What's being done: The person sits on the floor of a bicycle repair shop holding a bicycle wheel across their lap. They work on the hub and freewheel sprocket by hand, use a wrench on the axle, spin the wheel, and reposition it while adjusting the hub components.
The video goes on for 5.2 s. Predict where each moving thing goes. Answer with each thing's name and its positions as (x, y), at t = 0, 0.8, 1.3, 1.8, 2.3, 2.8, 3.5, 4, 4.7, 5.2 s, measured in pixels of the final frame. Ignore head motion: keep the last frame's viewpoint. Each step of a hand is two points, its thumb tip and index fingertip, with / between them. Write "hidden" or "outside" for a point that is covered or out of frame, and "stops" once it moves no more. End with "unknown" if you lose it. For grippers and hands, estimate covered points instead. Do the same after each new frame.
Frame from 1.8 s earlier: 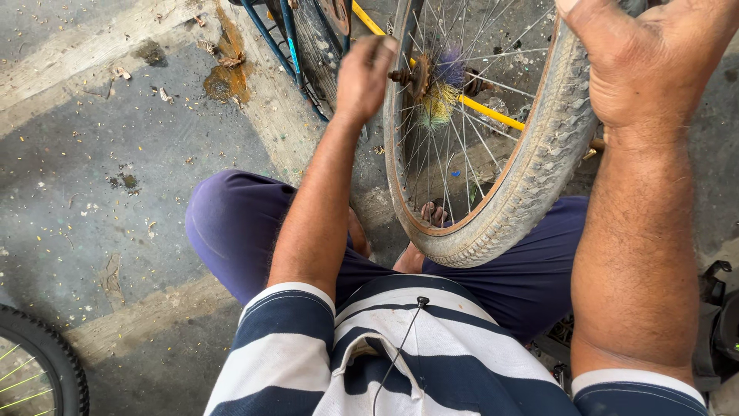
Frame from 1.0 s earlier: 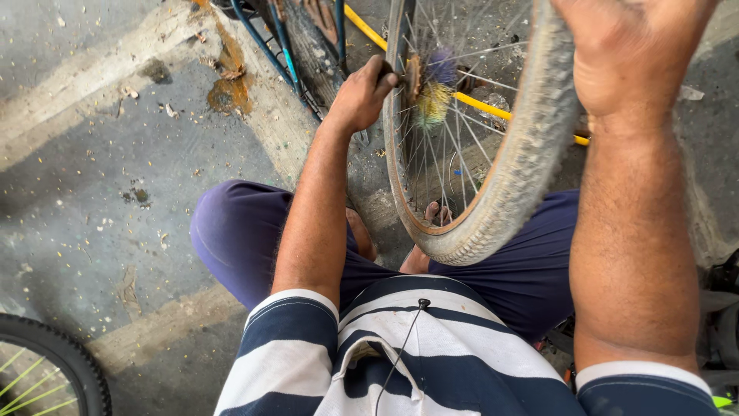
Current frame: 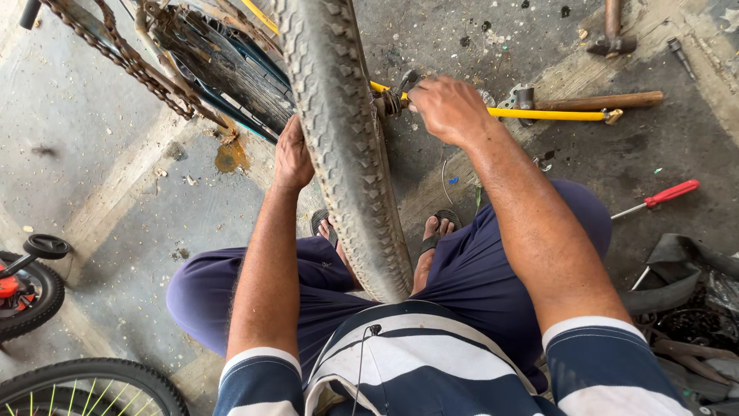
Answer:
bicycle wheel: (346, 116) (317, 131) (362, 142) (343, 122) (326, 102) (318, 146) (290, 162) (295, 158) (327, 142) (367, 154)
offset ring wrench: hidden hidden (552, 201) (552, 201) (547, 192) (642, 213) (433, 121) (404, 127) stops
left hand: (312, 120)/(319, 111) (306, 213)/(250, 150) (250, 141)/(228, 81) unknown
right hand: (418, 104)/(424, 103) (395, 104)/(396, 82) (595, 199)/(613, 190) (528, 324)/(540, 318) (534, 185)/(519, 182) (614, 208)/(608, 206) (434, 131)/(435, 100) (397, 138)/(408, 117) (392, 116)/(373, 96) (441, 134)/(428, 99)

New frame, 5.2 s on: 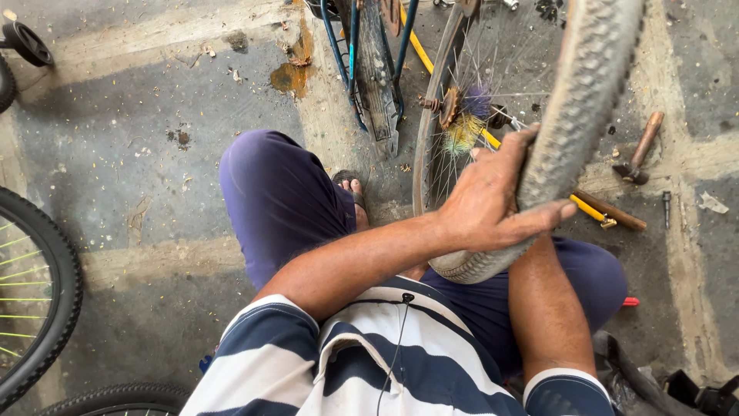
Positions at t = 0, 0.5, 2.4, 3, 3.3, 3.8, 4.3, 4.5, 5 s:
bicycle wheel: (514, 121) (610, 150) (603, 179) (609, 156) (612, 164) (600, 159) (604, 147) (600, 149) (596, 158)
offset ring wrench: (520, 126) (620, 152) hidden (640, 139) (643, 139) (641, 146) (625, 149) (623, 151) (619, 154)
offset ring wrench: (485, 9) (485, 9) (485, 9) (485, 9) (473, 34) (535, 18) (504, 91) (508, 104) (513, 116)
left hand: (563, 215)/(536, 120) (633, 266)/(628, 163) (509, 101)/(493, 88) (454, 46)/(457, 12) (456, 64)/(451, 56) (536, 41)/(534, 27) (507, 80)/(507, 84) (513, 93)/(507, 93) (516, 108)/(513, 126)
right hand: (530, 148)/(522, 120) (589, 180)/(586, 149) (606, 155)/(629, 134) (581, 174)/(612, 158) (575, 171)/(600, 161) (566, 165)/(590, 156) (558, 161)/(603, 155) (556, 153)/(609, 147) (545, 172)/(583, 162)

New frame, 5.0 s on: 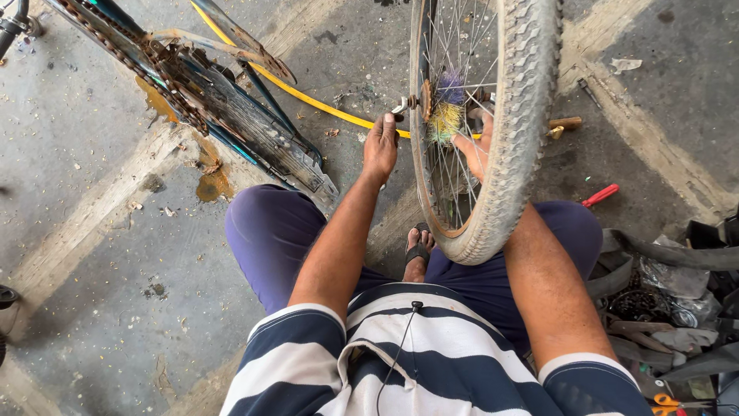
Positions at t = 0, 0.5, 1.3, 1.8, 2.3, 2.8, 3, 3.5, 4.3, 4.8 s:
bicycle wheel: (483, 104) (485, 110) (488, 96) (501, 88) (492, 94) (497, 88) (496, 89) (498, 95) (500, 89) (499, 89)
offset ring wrench: (490, 99) (499, 111) (495, 93) (498, 84) stops
offset ring wrench: (393, 116) (372, 71) (387, 63) (405, 141) (394, 106) (390, 54) (395, 102) (390, 63) (384, 59) (391, 57)
left hand: (392, 106)/(403, 117) (376, 80)/(373, 55) (375, 30)/(375, 6) (391, 129)/(388, 123) (382, 86)/(383, 87) (368, 4)/outside (382, 76)/(380, 76) (371, 15)/(378, 12) (367, 24)/(371, 20) (358, 24)/(370, 10)
right hand: (451, 140)/(476, 112) (458, 145)/(480, 120) (462, 133)/(475, 111) (470, 127)/(486, 100) (466, 132)/(483, 108) (467, 128)/(482, 107) (466, 125)/(482, 103) (471, 130)/(488, 109) stops

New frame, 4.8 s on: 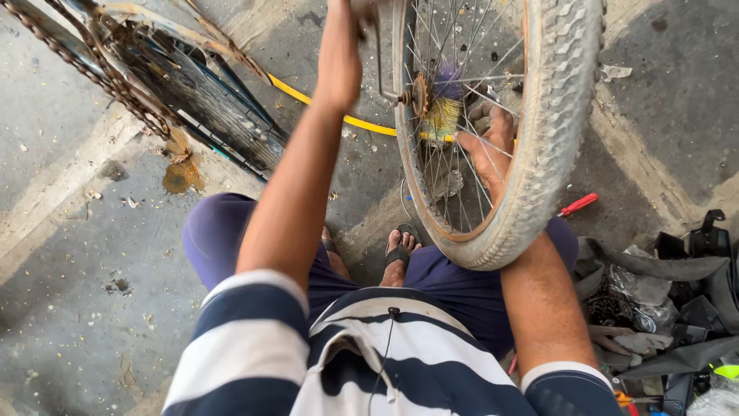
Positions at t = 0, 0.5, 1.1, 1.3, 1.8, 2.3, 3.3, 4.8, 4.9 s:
bicycle wheel: (491, 98) (481, 102) (486, 98) (477, 106) (481, 107) (490, 106) (483, 117) (474, 106) (475, 111)
offset ring wrench: (492, 95) (492, 94) (493, 91) (490, 98) (492, 97) (491, 136) (487, 148) (480, 150) (466, 158)
offset ring wrench: (379, 55) (373, 122) (370, 34) (377, 91) (376, 134) (394, 129) (392, 152) hidden hidden
left hand: (344, 19)/(358, 1) (350, 113)/(360, 86) (400, 55)/(385, 20) (397, 36)/(377, 3) (379, 138)/(379, 153) (409, 98)/(404, 95) (410, 97)/(401, 98) (412, 79)/(400, 29) (420, 20)/outside
right hand: (458, 139)/(477, 116) (457, 138)/(476, 117) (457, 130)/(474, 108) (454, 141)/(474, 117) (457, 139)/(479, 111) (459, 148)/(499, 109) (486, 148)/(487, 136) (467, 133)/(444, 139) (468, 143)/(446, 140)

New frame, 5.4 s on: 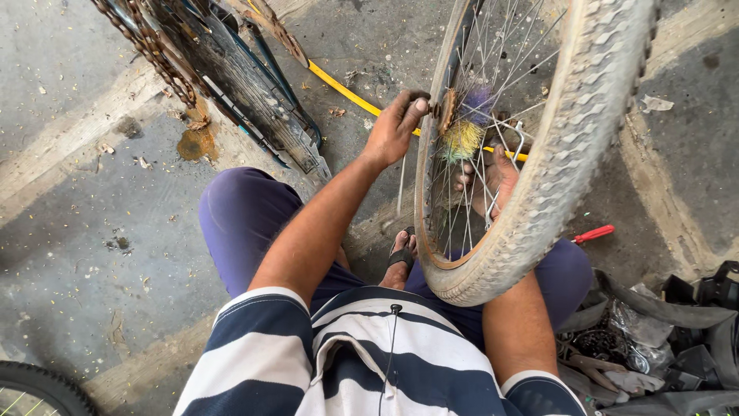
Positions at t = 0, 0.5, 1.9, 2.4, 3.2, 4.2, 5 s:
bicycle wheel: (522, 121) (512, 114) (536, 125) (542, 131) (537, 118) (517, 114) (516, 122)
offset ring wrench: (403, 168) (391, 163) (428, 50) (432, 48) (404, 138) (399, 36) (414, 40)
left hand: (425, 103)/(425, 97) (412, 92)/(418, 107) (435, 10)/(434, 47) (441, 63)/(455, 55) (395, 175)/(376, 167) (375, 49)/(404, 63) (410, 41)/(407, 15)
right hand: (502, 143)/(469, 150) (498, 141)/(469, 144) (494, 151)/(481, 157) (498, 153)/(479, 158) (505, 146)/(487, 150) (496, 145)/(476, 151) (493, 149)/(474, 152)

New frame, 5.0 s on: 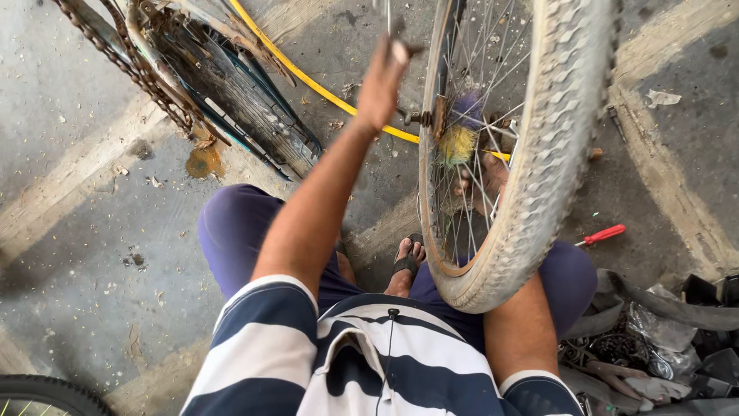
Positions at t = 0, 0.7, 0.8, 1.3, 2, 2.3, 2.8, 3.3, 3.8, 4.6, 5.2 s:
bicycle wheel: (510, 127) (524, 122) stops
offset ring wrench: (393, 58) (369, 222) (372, 234) stops
left hand: (397, 56)/(394, 31) (392, 149)/(383, 149) (401, 132)/(394, 126) (416, 104)/(408, 113) (417, 98)/(414, 96) (416, 100)/(414, 106) (414, 99)/(415, 112) (415, 100)/(419, 110) (419, 98)/(418, 109) (416, 98)/(421, 105) (428, 124)/(425, 114)

